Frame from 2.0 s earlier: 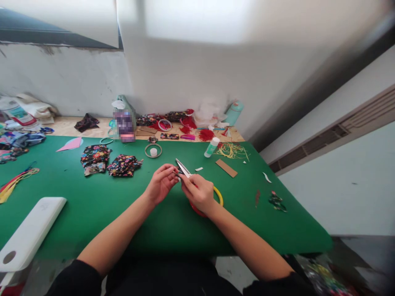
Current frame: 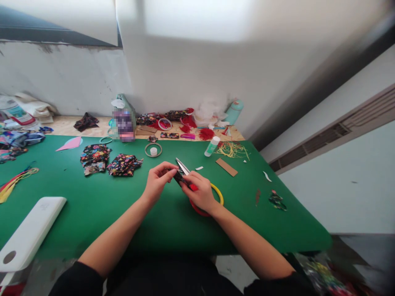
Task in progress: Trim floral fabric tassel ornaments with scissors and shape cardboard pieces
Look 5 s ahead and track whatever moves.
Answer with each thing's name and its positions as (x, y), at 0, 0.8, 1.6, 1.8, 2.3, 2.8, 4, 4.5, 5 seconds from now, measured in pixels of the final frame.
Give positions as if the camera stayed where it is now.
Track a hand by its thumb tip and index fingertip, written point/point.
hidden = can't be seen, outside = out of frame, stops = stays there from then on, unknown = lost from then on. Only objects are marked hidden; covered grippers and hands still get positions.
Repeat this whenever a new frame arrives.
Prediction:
scissors with red and yellow handles: (187, 172) (187, 172) (187, 172) (187, 172) (187, 172) (187, 172) (187, 172) (194, 180) (201, 173)
floral fabric ornament with red tassel: (180, 177) (180, 177) (180, 176) (180, 176) (180, 174) (178, 176) (179, 172) (170, 168) (171, 167)
left hand: (177, 170)/(178, 170) (176, 171)/(177, 168) (174, 171)/(175, 170) (175, 172)/(176, 171) (173, 168)/(175, 169) (174, 167)/(170, 167) (182, 174)/(184, 159) (173, 164)/(174, 154) (172, 163)/(174, 156)
right hand: (182, 182)/(179, 181) (182, 181)/(179, 180) (183, 182)/(179, 179) (184, 181)/(179, 179) (184, 180)/(179, 177) (183, 181)/(178, 178) (180, 181)/(179, 179) (207, 199)/(204, 191) (200, 186)/(205, 183)

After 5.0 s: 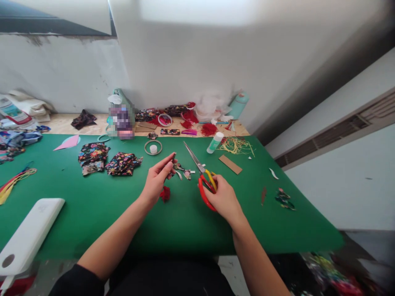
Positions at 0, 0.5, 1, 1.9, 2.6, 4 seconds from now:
scissors with red and yellow handles: (203, 171) (199, 178) (198, 178) (199, 181) (197, 182) (193, 188)
right hand: (202, 185)/(208, 182) (197, 188)/(206, 184) (198, 188)/(205, 184) (196, 191)/(205, 188) (197, 192)/(202, 185) (201, 196)/(190, 204)

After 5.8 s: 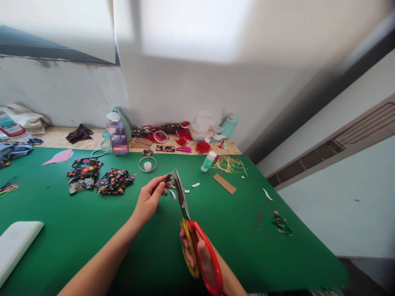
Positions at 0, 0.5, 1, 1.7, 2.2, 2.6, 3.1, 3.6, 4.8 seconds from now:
scissors with red and yellow handles: (186, 216) (187, 217) (188, 217) (194, 210) (198, 206) (197, 205) (197, 206) (199, 202) (200, 200)
floral fabric ornament with red tassel: (167, 181) (169, 183) (168, 184) (163, 189) (159, 192) (157, 192) (157, 193) (159, 193) (167, 196)
left hand: (166, 183)/(170, 176) (170, 192)/(178, 179) (171, 191)/(178, 179) (168, 183)/(168, 181) (165, 184)/(165, 183) (164, 185)/(164, 189) (164, 185)/(166, 188) (164, 186)/(169, 187) (172, 189)/(174, 186)
right hand: (202, 243)/(181, 239) (198, 238)/(183, 245) (175, 246)/(189, 246) unknown

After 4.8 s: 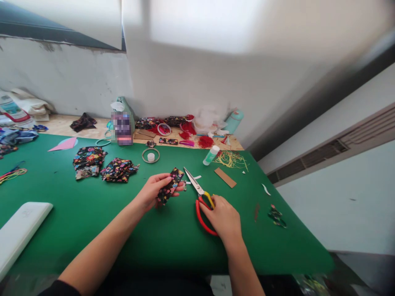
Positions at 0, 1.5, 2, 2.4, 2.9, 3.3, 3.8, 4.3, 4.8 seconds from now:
scissors with red and yellow handles: (201, 192) (190, 177) stops
floral fabric ornament with red tassel: (170, 185) (177, 185) (177, 185) (178, 186) (179, 186) (181, 187) (180, 186) (178, 189) (177, 188)
left hand: (175, 179)/(177, 177) (182, 186)/(179, 186) (181, 188)/(180, 188) (180, 188)/(182, 189) (183, 189)/(183, 188) (183, 187)/(183, 185) (180, 185)/(183, 182) (181, 188)/(182, 185) (182, 187)/(182, 186)
right hand: (201, 200)/(210, 204) (180, 184)/(180, 181) (179, 184)/(181, 182) (181, 185)/(182, 181) (184, 186)/(184, 177) (191, 186)/(192, 178) (191, 187)/(193, 183) (194, 184)/(190, 180) (192, 181)/(188, 175)

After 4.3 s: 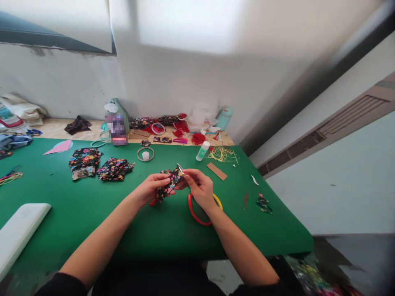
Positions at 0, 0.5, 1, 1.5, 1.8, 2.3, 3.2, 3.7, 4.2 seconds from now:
floral fabric ornament with red tassel: (170, 183) (170, 182) (172, 175) (172, 175) (172, 174) (173, 175) stops
left hand: (173, 181)/(175, 179) (174, 180)/(175, 180) (172, 179)/(169, 176) (168, 176)/(167, 168) (167, 174)/(165, 167) (166, 174)/(166, 172) (171, 180)/(169, 172) (171, 182)/(167, 182) (170, 181)/(169, 180)
right hand: (184, 176)/(182, 173) (183, 174)/(180, 169) (178, 175)/(185, 174) (179, 174)/(185, 174) (180, 173)/(185, 172) (181, 173)/(186, 172) (183, 171)/(187, 170) (186, 171)/(191, 169) (188, 171)/(188, 167)

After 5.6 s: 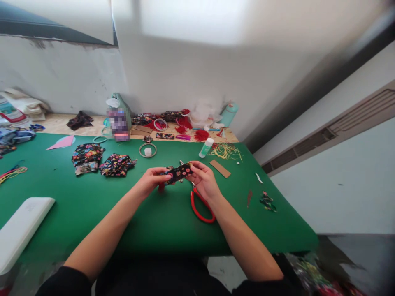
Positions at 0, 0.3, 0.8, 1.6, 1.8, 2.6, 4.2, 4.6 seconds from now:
floral fabric ornament with red tassel: (178, 173) (177, 171) (174, 173) (178, 170) (176, 171) (172, 169) (166, 135) (164, 134)
left hand: (173, 176)/(172, 175) (167, 169)/(171, 168) (168, 172)/(168, 173) (175, 177)/(173, 174) (174, 174)/(171, 173) (171, 171)/(164, 156) (157, 139)/(161, 136) (158, 136)/(160, 134)
right hand: (190, 167)/(190, 164) (186, 172)/(188, 171) (186, 174)/(185, 174) (177, 175)/(179, 175) (177, 177)/(178, 176) (178, 174)/(174, 166) (171, 141)/(171, 136) (169, 138)/(169, 132)

